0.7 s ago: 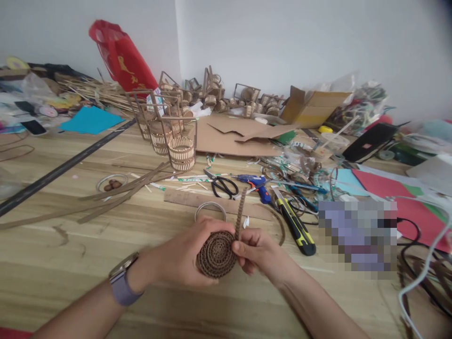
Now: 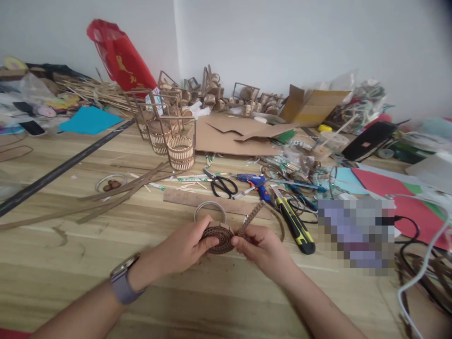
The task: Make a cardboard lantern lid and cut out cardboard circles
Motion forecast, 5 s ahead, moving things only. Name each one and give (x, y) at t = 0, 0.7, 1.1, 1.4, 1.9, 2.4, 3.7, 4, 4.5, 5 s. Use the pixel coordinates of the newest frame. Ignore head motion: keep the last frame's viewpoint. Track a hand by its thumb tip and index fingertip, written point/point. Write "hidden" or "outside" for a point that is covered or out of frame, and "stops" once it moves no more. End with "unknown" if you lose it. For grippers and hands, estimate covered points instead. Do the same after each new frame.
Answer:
coiled corrugated cardboard strip: (218, 239) (221, 231) (219, 232) (221, 235) (213, 228) (190, 205) (211, 266) (212, 261) (217, 265) (224, 261)
thin roll of double-sided tape: (210, 215) (210, 215) (210, 215) (210, 215) (210, 215) (211, 218) (215, 220) (211, 217) (213, 219) (219, 214)
left hand: (218, 236)/(212, 238) (220, 242)/(222, 209) (221, 240)/(219, 207) (220, 244)/(223, 212) (223, 247)/(216, 207) (206, 220)/(196, 188) (202, 305)/(221, 240) (205, 292)/(222, 240) (213, 290)/(227, 245) (220, 287)/(235, 238)
right hand: (228, 236)/(243, 251) (225, 236)/(238, 255) (220, 242)/(235, 256) (217, 247)/(230, 259) (217, 256)/(223, 255) (223, 235)/(211, 227) (238, 225)/(232, 223) (236, 224)/(230, 226) (234, 228)/(230, 230) (242, 220)/(239, 224)

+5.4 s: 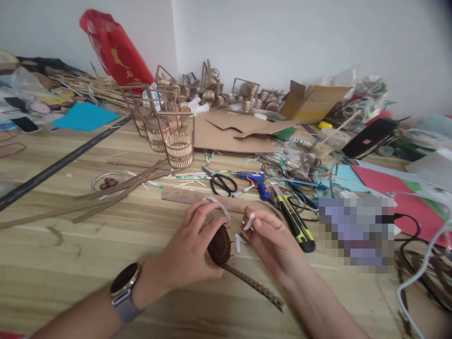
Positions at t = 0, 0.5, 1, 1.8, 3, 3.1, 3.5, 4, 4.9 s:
coiled corrugated cardboard strip: (220, 245) (223, 240) (223, 240) (224, 241) (225, 247) (225, 247) (224, 246) (227, 249) (228, 252)
short white-backed tape piece: (249, 222) (243, 227) (244, 234) (239, 237) (234, 236) (234, 236) (234, 236) (238, 242) (237, 242)
left hand: (216, 260)/(230, 223) (219, 253)/(235, 219) (221, 253)/(232, 220) (222, 255)/(233, 221) (226, 255)/(235, 227) (226, 255)/(235, 227) (228, 256)/(232, 225) (230, 259)/(233, 227) (226, 260)/(240, 234)
right hand: (253, 221)/(250, 216) (251, 229)/(234, 216) (248, 238)/(238, 227) (242, 242)/(236, 232) (234, 246)/(233, 232) (234, 245)/(233, 230) (233, 246)/(229, 229) (236, 252)/(233, 211) (228, 246)/(229, 222)

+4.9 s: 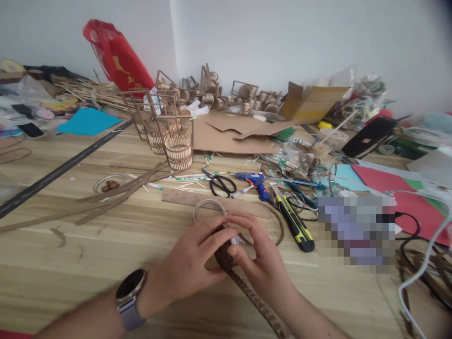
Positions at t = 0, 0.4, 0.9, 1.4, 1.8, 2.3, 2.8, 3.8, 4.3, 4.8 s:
coiled corrugated cardboard strip: (225, 251) (224, 246) (218, 234) (218, 234) (218, 235) (218, 235) (216, 232) (218, 235) (220, 243) (217, 238)
short white-backed tape piece: (234, 241) (233, 241) (229, 234) (229, 234) (229, 233) (228, 234) (226, 230) (230, 234) (243, 221) (251, 229)
left hand: (224, 259)/(237, 234) (220, 257)/(234, 226) (212, 237)/(228, 220) (207, 243)/(228, 222) (207, 244)/(228, 222) (207, 244)/(229, 221) (204, 241)/(225, 216) (207, 246)/(228, 221) (209, 250)/(228, 221) (210, 248)/(223, 217)
right hand: (225, 245)/(226, 222) (230, 259)/(230, 217) (235, 236)/(234, 246) (234, 236)/(230, 244) (234, 235)/(229, 244) (233, 236)/(228, 243) (233, 233)/(227, 237) (238, 235)/(233, 243) (251, 217)/(250, 225) (254, 218)/(250, 216)

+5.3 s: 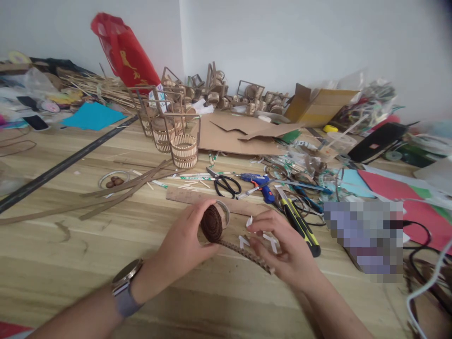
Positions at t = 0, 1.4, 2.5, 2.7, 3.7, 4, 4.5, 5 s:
coiled corrugated cardboard strip: (213, 223) (233, 248) (224, 228) (222, 229) (207, 229) (200, 262) (209, 266) (211, 254)
left hand: (209, 237)/(217, 203) (225, 248)/(241, 228) (216, 245)/(223, 203) (220, 239)/(222, 203) (206, 249)/(220, 209) (186, 299)/(218, 246) (199, 306)/(224, 247) (206, 284)/(222, 239)
right hand: (253, 236)/(247, 233) (247, 242)/(247, 247) (239, 232)/(238, 242) (234, 235)/(234, 247) (230, 229)/(222, 227) (239, 224)/(228, 225) (242, 224)/(235, 213) (244, 223)/(238, 223)

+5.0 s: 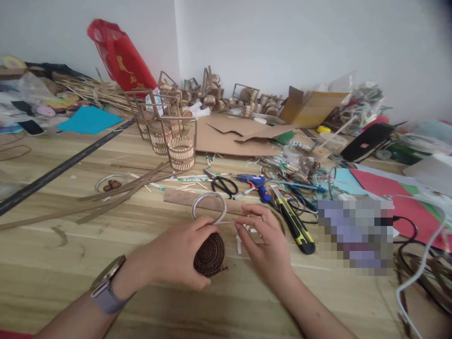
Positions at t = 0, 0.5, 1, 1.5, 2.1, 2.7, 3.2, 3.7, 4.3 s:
coiled corrugated cardboard strip: (209, 254) (214, 260) (219, 265) (216, 239) (219, 236) (220, 238) (220, 240) (221, 241) (222, 245)
short white-backed tape piece: hidden hidden hidden (249, 216) (239, 236) (238, 238) (236, 234) (236, 237) (237, 241)
left hand: (204, 283)/(219, 239) (210, 290)/(221, 247) (217, 298)/(227, 249) (221, 268)/(224, 220) (228, 263)/(227, 212) (229, 269)/(228, 215) (232, 273)/(229, 215) (227, 268)/(229, 216) (233, 279)/(232, 222)
right hand: (240, 223)/(235, 222) (234, 224)/(224, 223) (231, 225)/(228, 231) (252, 211)/(251, 215) (244, 233)/(239, 232) (241, 233)/(239, 233) (236, 236)/(237, 231) (236, 239)/(240, 241) (232, 249)/(231, 238)

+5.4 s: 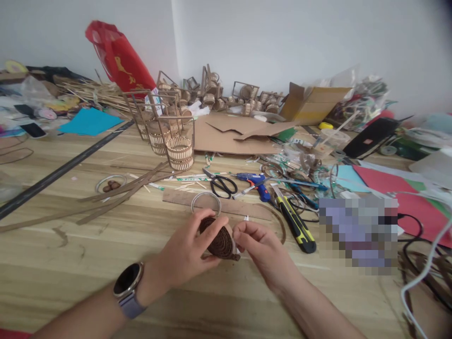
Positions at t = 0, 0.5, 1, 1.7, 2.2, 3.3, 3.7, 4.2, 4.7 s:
coiled corrugated cardboard strip: (218, 237) (216, 232) (217, 233) (218, 234) (218, 234) (214, 228) (213, 229) (213, 230) (216, 234)
short white-backed tape piece: (234, 244) (233, 237) (234, 237) (234, 239) (235, 239) (237, 232) (247, 224) (254, 230) hidden
left hand: (212, 246)/(229, 220) (207, 237)/(225, 216) (209, 235)/(225, 218) (211, 235)/(225, 219) (209, 236)/(226, 217) (210, 235)/(221, 211) (215, 244)/(216, 205) (222, 251)/(219, 208) (219, 255)/(222, 211)
right hand: (231, 229)/(235, 243) (231, 230)/(235, 238) (231, 230)/(237, 240) (234, 233)/(236, 241) (234, 233)/(235, 242) (240, 228)/(245, 237) (254, 220)/(252, 219) (243, 229)/(242, 229) (237, 237)/(236, 245)

